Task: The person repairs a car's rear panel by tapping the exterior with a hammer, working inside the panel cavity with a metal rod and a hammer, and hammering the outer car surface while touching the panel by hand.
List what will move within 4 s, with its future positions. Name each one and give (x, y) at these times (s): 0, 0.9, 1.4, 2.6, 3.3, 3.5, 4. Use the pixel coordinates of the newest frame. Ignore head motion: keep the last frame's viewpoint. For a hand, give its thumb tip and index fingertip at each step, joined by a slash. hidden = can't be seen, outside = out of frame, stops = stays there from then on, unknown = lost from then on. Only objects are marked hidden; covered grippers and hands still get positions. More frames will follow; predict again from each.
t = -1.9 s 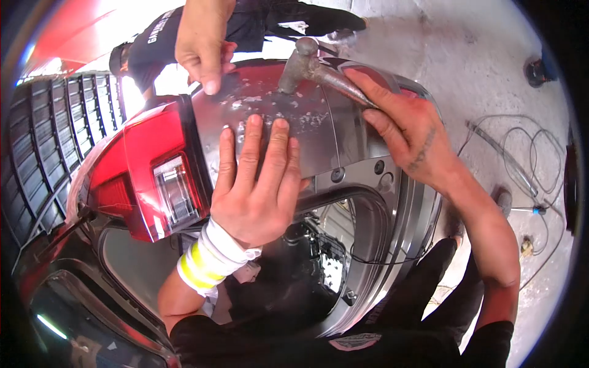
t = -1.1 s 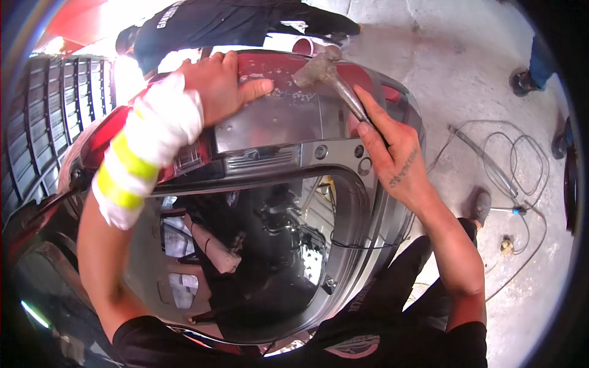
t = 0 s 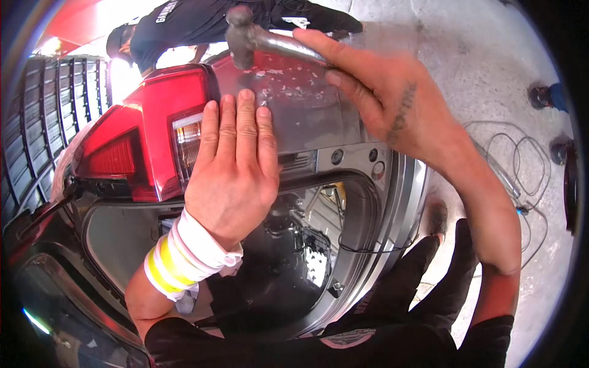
metal ball-peen hammer: (278, 44) (308, 61) (278, 62) (284, 112) (318, 85) (300, 86) (302, 81)
left hand: (265, 165)/(259, 107) (272, 178)/(260, 129) (275, 182)/(260, 131) (285, 222)/(275, 176) (282, 208)/(276, 163) stops
right hand: (343, 76)/(302, 36) (363, 104)/(335, 57) (354, 110)/(315, 62) (356, 150)/(316, 105) (362, 138)/(344, 92) (359, 135)/(335, 86) (361, 126)/(331, 82)

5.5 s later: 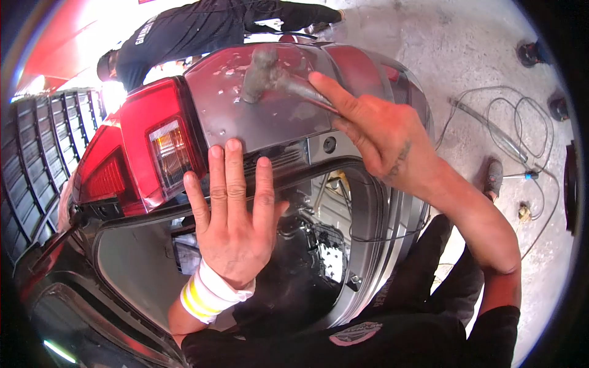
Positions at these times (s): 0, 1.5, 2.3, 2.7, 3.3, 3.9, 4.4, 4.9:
metal ball-peen hammer: (294, 85) (335, 59) (335, 54) (305, 49) (304, 47) (348, 28) (340, 50) (374, 57)
right hand: (349, 124)/(319, 79) (362, 112)/(358, 59) (365, 94)/(352, 51) (348, 90)/(328, 47) (353, 87)/(328, 38) (372, 70)/(363, 25) (370, 85)/(357, 43) (397, 91)/(386, 57)

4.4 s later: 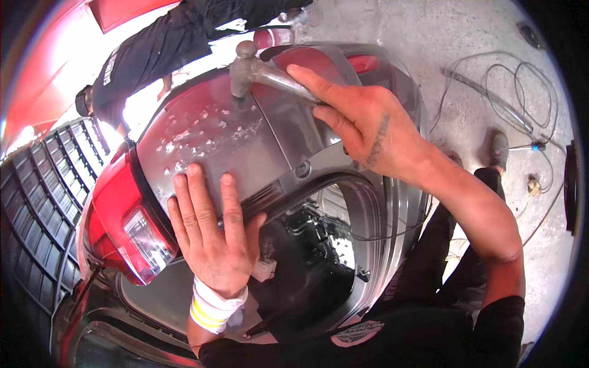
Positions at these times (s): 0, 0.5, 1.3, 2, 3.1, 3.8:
metal ball-peen hammer: (278, 79) (322, 78) (290, 103) (287, 102) (305, 104) (302, 123)
right hand: (326, 111)/(297, 66) (359, 115)/(339, 73) (333, 138)/(310, 97) (337, 137)/(311, 93) (345, 150)/(328, 109) (342, 158)/(321, 121)

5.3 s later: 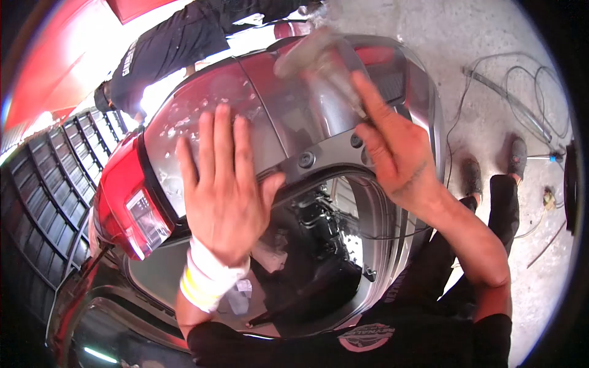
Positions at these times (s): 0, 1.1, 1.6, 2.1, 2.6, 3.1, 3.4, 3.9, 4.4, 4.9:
metal ball-peen hammer: (336, 75) (271, 122) (290, 101) (339, 67) (277, 62) (247, 54) (232, 51) (263, 50) (266, 58) (253, 76)
left hand: (277, 170)/(239, 118) (277, 234)/(262, 189) (262, 206)/(236, 158) (252, 87)/(220, 65) (263, 159)/(227, 106) (243, 179)/(218, 139) (246, 175)/(219, 139) (251, 172)/(220, 139) (249, 174)/(220, 139) (248, 176)/(222, 147)
right hand: (361, 133)/(352, 80) (322, 166)/(284, 121) (332, 145)/(304, 101) (369, 115)/(357, 65) (326, 86)/(296, 46) (294, 76)/(263, 47) (276, 68)/(249, 42) (311, 71)/(280, 36) (314, 82)/(285, 47) (304, 102)/(271, 64)

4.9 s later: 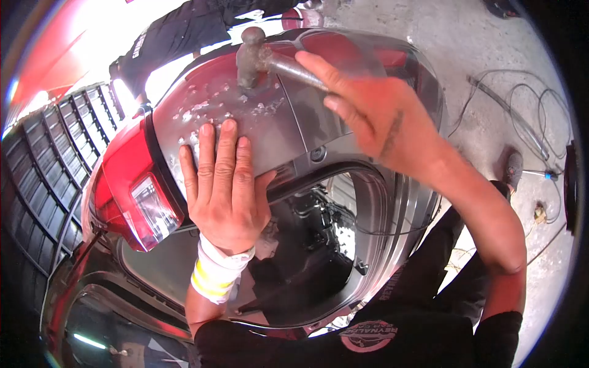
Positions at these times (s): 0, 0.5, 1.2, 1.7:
metal ball-peen hammer: (285, 67) (279, 74) (292, 68) (487, 217)
left hand: (266, 168)/(243, 137) (265, 168)/(243, 138) (266, 169)/(246, 130) (264, 72)/(222, 55)
right hand: (335, 100)/(305, 57) (333, 105)/(300, 60) (339, 104)/(314, 56) (479, 245)/(495, 212)

